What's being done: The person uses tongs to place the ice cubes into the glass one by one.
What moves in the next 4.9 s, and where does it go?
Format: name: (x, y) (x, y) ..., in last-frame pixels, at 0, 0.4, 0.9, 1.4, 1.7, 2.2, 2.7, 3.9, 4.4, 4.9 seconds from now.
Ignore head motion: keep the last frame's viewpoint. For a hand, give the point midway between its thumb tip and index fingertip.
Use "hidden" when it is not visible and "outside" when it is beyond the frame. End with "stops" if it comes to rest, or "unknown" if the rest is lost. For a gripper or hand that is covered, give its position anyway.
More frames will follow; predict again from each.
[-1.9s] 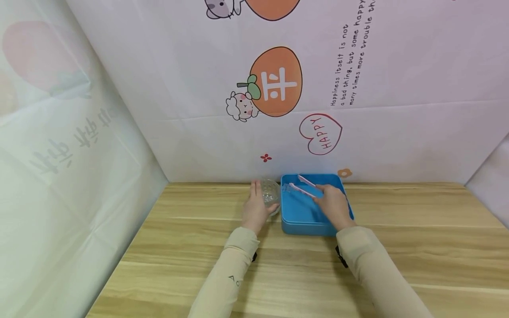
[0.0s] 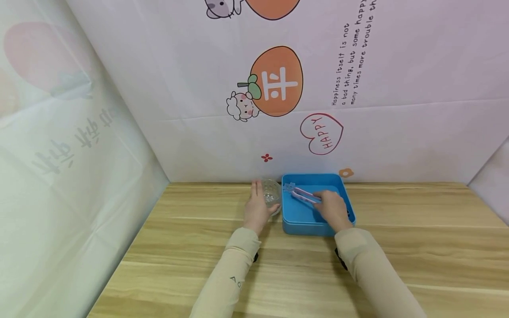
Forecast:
pink tongs: (306, 196) (310, 193) (312, 186) (306, 183) (298, 184) (292, 192) (292, 192) (295, 184) (301, 184) (303, 194)
clear ice cube: (293, 191) (298, 187) (298, 180) (291, 176) (283, 178) (275, 187) (274, 188) hidden hidden hidden
right hand: (318, 199) (322, 197) (326, 191) (320, 188) (312, 191) (304, 197) (304, 198) (307, 189) (314, 190) (315, 198)

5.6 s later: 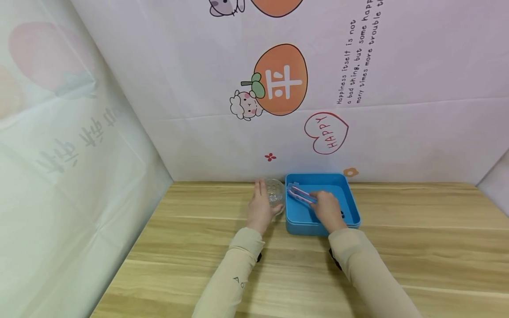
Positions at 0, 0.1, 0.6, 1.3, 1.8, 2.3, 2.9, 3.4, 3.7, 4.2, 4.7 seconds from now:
pink tongs: (303, 195) (303, 195) (305, 196) (313, 191) (311, 185) (299, 184) (294, 191) (295, 193) (295, 191) (305, 185) (304, 192)
clear ice cube: (291, 190) (291, 190) (293, 190) (300, 185) (296, 178) (283, 177) (277, 185) (276, 188) hidden hidden hidden
right hand: (315, 198) (315, 199) (317, 200) (325, 195) (325, 190) (313, 191) (306, 195) (305, 197) (306, 197) (317, 191) (316, 196)

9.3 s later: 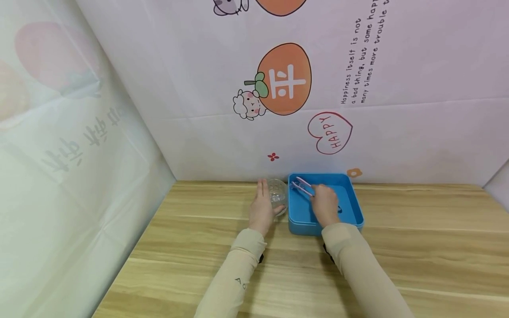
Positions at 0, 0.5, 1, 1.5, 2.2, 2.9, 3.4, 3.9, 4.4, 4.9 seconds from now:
pink tongs: (305, 186) (306, 187) (308, 187) (311, 190) (315, 187) (311, 183) (300, 188) (295, 194) (295, 192) (297, 188)
clear ice cube: hidden hidden (301, 185) (302, 184) (304, 181) (297, 175) (283, 180) (278, 187) hidden hidden
right hand: (315, 192) (317, 192) (321, 193) (323, 194) (327, 192) (325, 190) (313, 194) (307, 198) (307, 199) (308, 194)

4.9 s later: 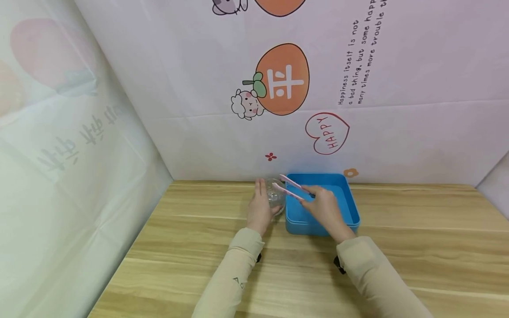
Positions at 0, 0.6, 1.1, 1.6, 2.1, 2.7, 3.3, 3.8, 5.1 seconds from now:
pink tongs: (294, 188) (307, 183) (305, 191) (302, 190) (302, 193) (304, 195) (311, 191) (307, 184) (293, 193)
clear ice cube: hidden hidden hidden (291, 187) (291, 187) (292, 189) (298, 185) (292, 176) hidden
right hand: (305, 194) (320, 188) (317, 194) (315, 194) (314, 196) (315, 196) (322, 195) (320, 190) (306, 198)

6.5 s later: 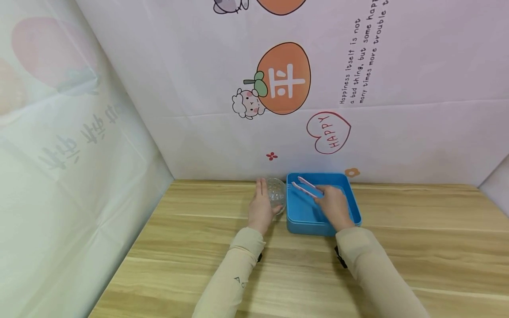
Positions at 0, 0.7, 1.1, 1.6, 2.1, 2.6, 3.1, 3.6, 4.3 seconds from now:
pink tongs: (308, 187) (302, 191) (301, 190) (302, 190) (312, 189) (315, 185) (302, 187) (295, 193) (295, 194)
clear ice cube: (292, 185) (292, 185) (291, 185) (292, 185) (299, 183) (301, 178) (286, 179) (278, 185) (278, 186)
right hand: (320, 192) (312, 194) (311, 193) (313, 193) (323, 193) (329, 191) (316, 193) (307, 199) (306, 200)

